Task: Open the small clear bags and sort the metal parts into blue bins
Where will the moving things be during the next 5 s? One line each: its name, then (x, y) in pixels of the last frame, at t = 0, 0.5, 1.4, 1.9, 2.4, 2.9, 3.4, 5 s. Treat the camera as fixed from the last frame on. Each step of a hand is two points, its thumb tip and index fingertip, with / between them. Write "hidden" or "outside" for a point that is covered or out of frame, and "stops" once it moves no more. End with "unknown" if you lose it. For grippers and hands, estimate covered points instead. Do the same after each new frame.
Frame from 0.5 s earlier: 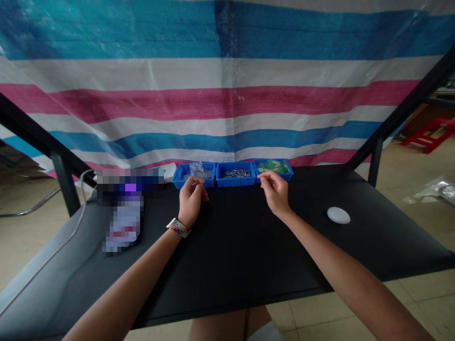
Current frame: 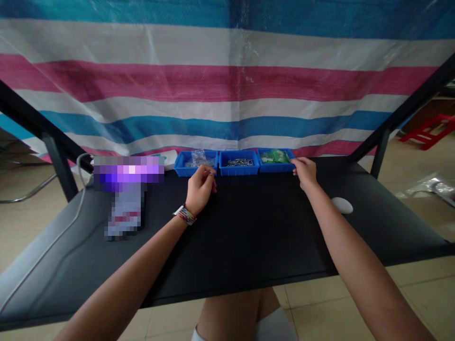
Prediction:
blue plastic bin: (276, 161) (281, 167) (258, 209) (253, 191) (252, 186) (253, 191) (263, 184) (287, 165)
bunch of small green bags: (274, 156) (279, 162) (262, 209) (254, 191) (243, 214) (242, 218) (246, 207) (251, 209)
left hand: (214, 177)/(215, 174) (216, 179)/(218, 177) (257, 226)/(273, 205) (246, 216)/(266, 195) (246, 208)/(256, 205) (248, 214)/(254, 209) (248, 214)/(256, 207) (254, 225)/(266, 205)

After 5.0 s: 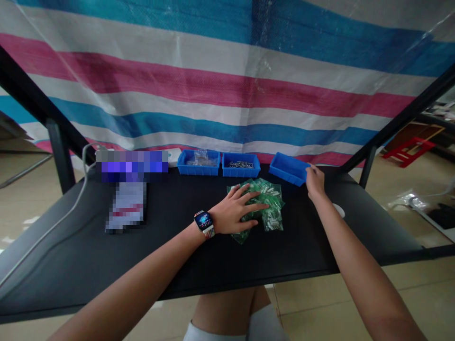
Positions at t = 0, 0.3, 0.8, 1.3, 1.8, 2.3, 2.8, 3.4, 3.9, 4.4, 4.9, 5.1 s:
blue plastic bin: (240, 166) (240, 166) (240, 166) (240, 166) (241, 163) (240, 170) (239, 176) (239, 176) (239, 167) (240, 161) (237, 170) (238, 173)
bunch of small green bags: (263, 205) (263, 205) (263, 205) (263, 205) (263, 205) (263, 205) (263, 205) (263, 205) (263, 205) (263, 205) (259, 210) (262, 216)
pile of metal screws: (241, 164) (241, 164) (241, 164) (239, 165) (241, 167) (240, 174) hidden hidden (229, 182) (229, 182) (220, 187) (216, 193)
left hand: (256, 224)/(268, 206) (255, 224)/(268, 206) (255, 218)/(266, 201) (255, 218)/(264, 200) (255, 219)/(264, 200) (255, 219)/(264, 201) (255, 219)/(263, 202) (255, 217)/(263, 201) (256, 217)/(260, 194) (256, 217)/(260, 195) (254, 211)/(256, 190) (255, 213)/(257, 191)
right hand: (307, 169)/(304, 164) (299, 163)/(295, 162) (288, 156)/(288, 149) (247, 159)/(242, 155) (252, 153)/(246, 152) (255, 165)/(247, 162) (254, 180)/(250, 183) (255, 179)/(252, 185) (252, 169)/(256, 175) (249, 164)/(247, 165) (249, 172)/(254, 177) (249, 175)/(256, 179)

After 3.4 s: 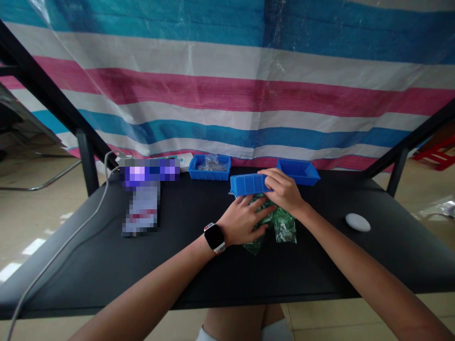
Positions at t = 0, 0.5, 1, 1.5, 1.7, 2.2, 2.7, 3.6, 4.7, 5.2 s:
blue plastic bin: (251, 184) (250, 174) (251, 167) (248, 177) (249, 182) (253, 175) (251, 171) (256, 171) stops
bunch of small green bags: (274, 221) (274, 221) (274, 221) (272, 221) (275, 228) (279, 227) (274, 233) stops
pile of metal screws: hidden (240, 190) (240, 190) (230, 194) (227, 200) stops
bunch of small clear bags: (211, 164) (211, 164) (211, 164) (211, 164) (211, 164) (211, 164) (211, 164) (211, 164) (211, 166) (214, 175)
left hand: (268, 226)/(275, 209) (268, 226)/(272, 201) (269, 226)/(272, 202) (266, 219)/(268, 197) (267, 222)/(269, 198) (269, 228)/(274, 201) (270, 229)/(274, 202) stops
right hand: (267, 185)/(264, 191) (264, 174)/(268, 181) (260, 169)/(259, 170) (260, 177)/(266, 183) (261, 181)/(268, 186) (255, 165)/(256, 163) (251, 167)/(253, 167) (262, 176)/(255, 174) (224, 159)/(220, 159) (226, 160)/(219, 161)

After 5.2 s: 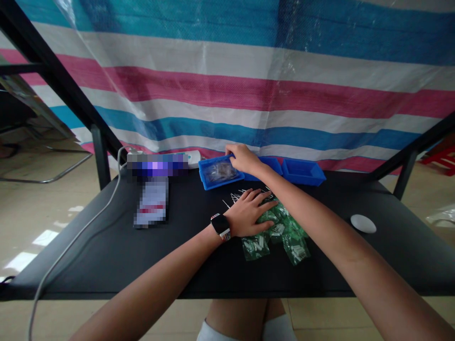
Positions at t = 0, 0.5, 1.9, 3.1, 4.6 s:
blue plastic bin: (220, 172) (221, 181) (220, 156) (218, 163) (220, 167)
bunch of small clear bags: (221, 171) (225, 184) (223, 197) stops
right hand: (233, 157)/(226, 158) (238, 166)/(229, 168) (244, 152)/(234, 147) (228, 153)/(221, 152) (229, 165)/(226, 156)

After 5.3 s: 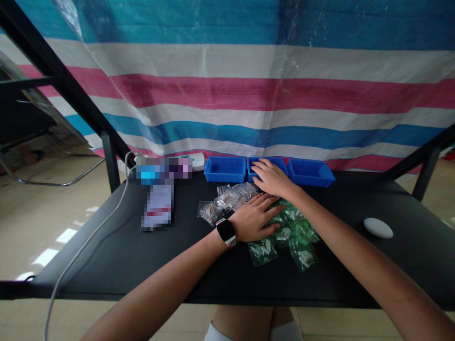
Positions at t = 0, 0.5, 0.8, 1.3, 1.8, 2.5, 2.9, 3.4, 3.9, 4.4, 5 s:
bunch of small green bags: (288, 235) (288, 235) (288, 235) (278, 220) (278, 217) (284, 202) (284, 200) (274, 198) (273, 196) (275, 196) (284, 208)
pile of metal screws: hidden hidden (274, 198) (274, 198) (245, 202) (246, 195) (246, 192) (239, 191) (234, 189) (229, 188) (225, 189)
bunch of small clear bags: (227, 201) (227, 201) (227, 201) (245, 196) (251, 196) (255, 213) (260, 224) (260, 219) (259, 224) (259, 234) (252, 232)
left hand: (279, 227)/(286, 208) (279, 226)/(285, 207) (274, 205)/(276, 196) (241, 211)/(243, 191) (279, 233)/(282, 205) (251, 213)/(261, 197) (264, 228)/(264, 199) (259, 213)/(256, 194) (257, 214)/(259, 192) (268, 223)/(264, 194) (270, 204)/(272, 188)
right hand: (254, 177)/(250, 169) (264, 178)/(256, 165) (282, 191)/(272, 179) (287, 238)/(284, 210) (280, 202)/(268, 193) (273, 227)/(261, 214) (274, 224)/(264, 199) (271, 214)/(267, 195) (268, 216)/(263, 198) (263, 219)/(261, 196) (281, 203)/(276, 181)

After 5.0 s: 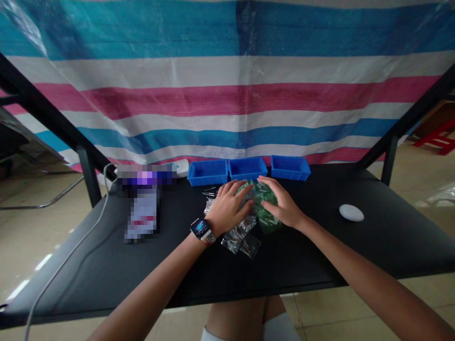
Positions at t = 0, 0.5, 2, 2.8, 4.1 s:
small green bag of parts: hidden (275, 188) (293, 162) (280, 162) (280, 162)
left hand: (253, 202)/(254, 187) (263, 211)/(267, 193) (256, 216)/(263, 197) stops
right hand: (263, 200)/(257, 180) (272, 190)/(272, 190) (300, 161)/(300, 163) (304, 166)/(304, 162) (264, 191)/(263, 184)

